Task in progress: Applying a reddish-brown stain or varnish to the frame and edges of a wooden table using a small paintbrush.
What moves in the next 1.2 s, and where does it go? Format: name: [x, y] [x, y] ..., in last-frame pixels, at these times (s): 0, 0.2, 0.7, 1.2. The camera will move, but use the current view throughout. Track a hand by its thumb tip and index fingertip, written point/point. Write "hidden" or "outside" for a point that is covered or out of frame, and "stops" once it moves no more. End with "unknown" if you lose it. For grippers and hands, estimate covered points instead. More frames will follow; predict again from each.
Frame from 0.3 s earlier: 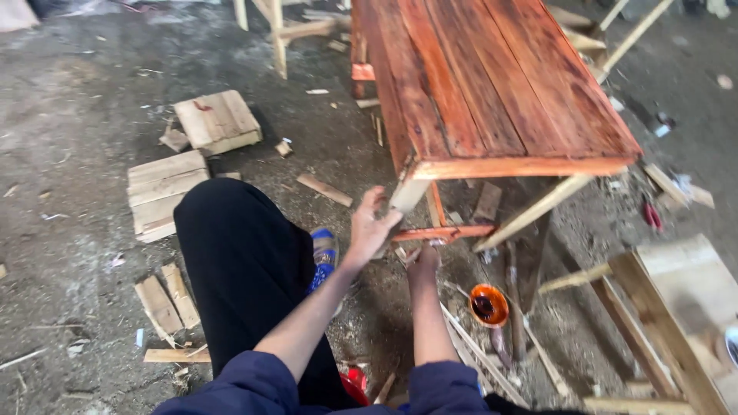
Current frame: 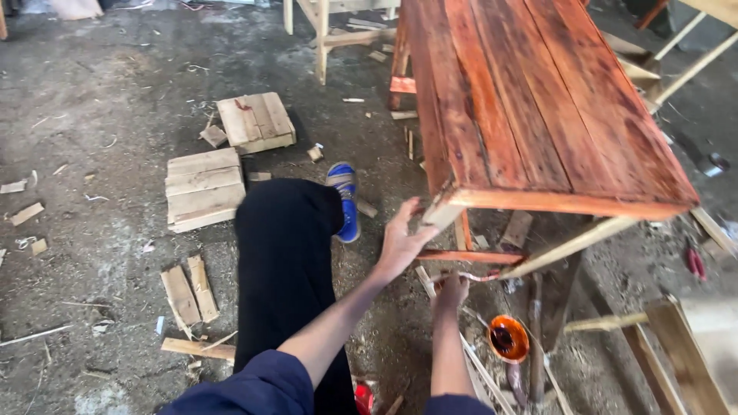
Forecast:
small paintbrush: [470, 277] [461, 275] [450, 268] [436, 268]
left hand: [438, 233]/[422, 201] [446, 232]/[440, 205] [457, 229]/[453, 215] [447, 235]/[449, 222]
right hand: [452, 271]/[453, 273] [449, 274]/[444, 273] [425, 264]/[426, 265] [420, 270]/[416, 269]

